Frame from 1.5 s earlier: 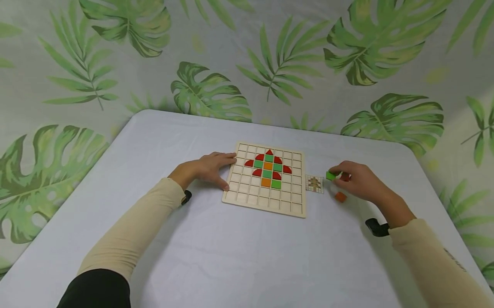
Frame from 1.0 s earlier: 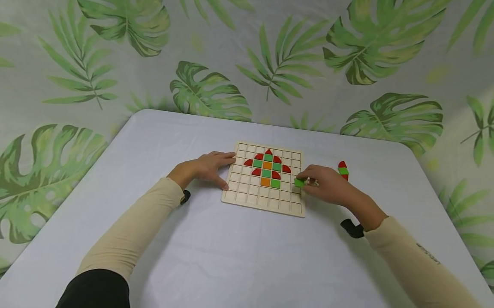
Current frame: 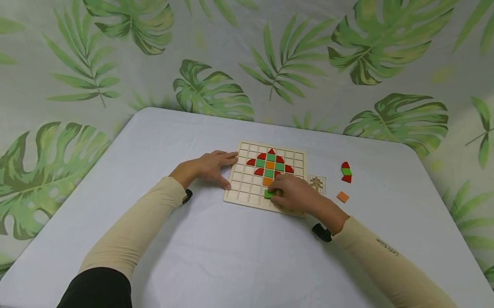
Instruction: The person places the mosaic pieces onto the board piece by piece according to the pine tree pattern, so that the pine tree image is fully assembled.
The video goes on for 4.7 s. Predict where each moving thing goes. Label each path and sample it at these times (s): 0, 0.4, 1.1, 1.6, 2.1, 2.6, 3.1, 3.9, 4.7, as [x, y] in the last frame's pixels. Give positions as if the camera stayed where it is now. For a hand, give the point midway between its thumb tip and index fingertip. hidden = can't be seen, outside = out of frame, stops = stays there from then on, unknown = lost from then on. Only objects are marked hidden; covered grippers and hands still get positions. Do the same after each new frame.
right hand: [272, 195] [271, 195] [269, 192] [269, 192] [289, 183] [347, 168] [348, 173] stops

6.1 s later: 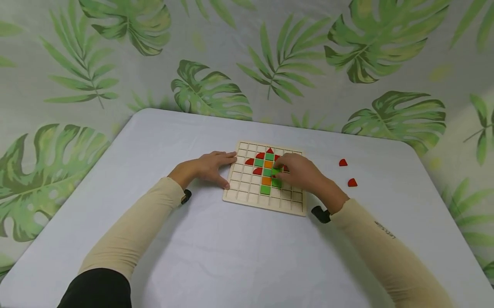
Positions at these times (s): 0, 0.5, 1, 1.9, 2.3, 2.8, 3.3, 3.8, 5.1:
light green square tile: [276, 173] [259, 180] stops
right hand: [277, 173] [263, 182] [260, 180] [259, 180] [258, 179] [280, 169] [348, 174] [354, 181] [353, 178]

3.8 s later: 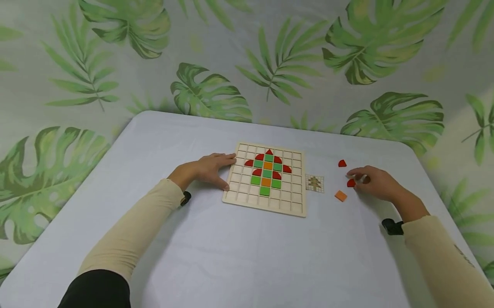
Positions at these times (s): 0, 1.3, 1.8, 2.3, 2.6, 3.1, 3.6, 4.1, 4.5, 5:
red quarter-circle tile: [351, 183] [349, 178] [332, 172] [311, 169] [291, 168] [254, 173] [247, 178] stops
right hand: [353, 181] [352, 179] [335, 173] [314, 170] [293, 169] [258, 174] [249, 179] stops

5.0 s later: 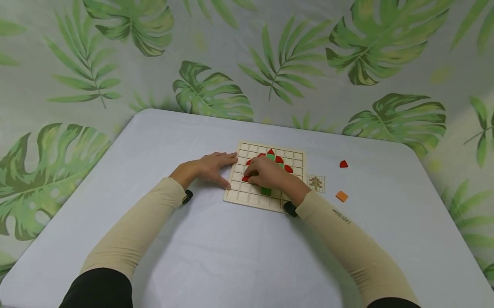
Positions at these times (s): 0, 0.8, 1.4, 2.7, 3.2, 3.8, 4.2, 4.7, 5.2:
red quarter-circle tile: [344, 164] [344, 164] [344, 164] [350, 169] [348, 170] [346, 169] [338, 174] [302, 182] [291, 185]
right hand: [249, 178] [266, 170] [335, 165] [353, 168] [350, 170] [345, 171] [338, 176] [303, 184] [292, 187]

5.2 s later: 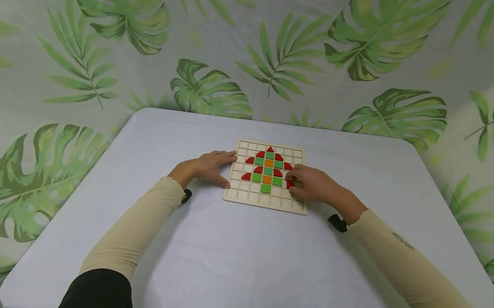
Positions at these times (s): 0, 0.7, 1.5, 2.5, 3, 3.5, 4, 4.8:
orange square tile: [342, 194] [342, 194] [342, 194] [342, 194] [342, 194] [342, 191] [344, 191] [325, 180]
right hand: [291, 185] [292, 187] [290, 185] [302, 176] [339, 190] [339, 191] [343, 191] [325, 180]

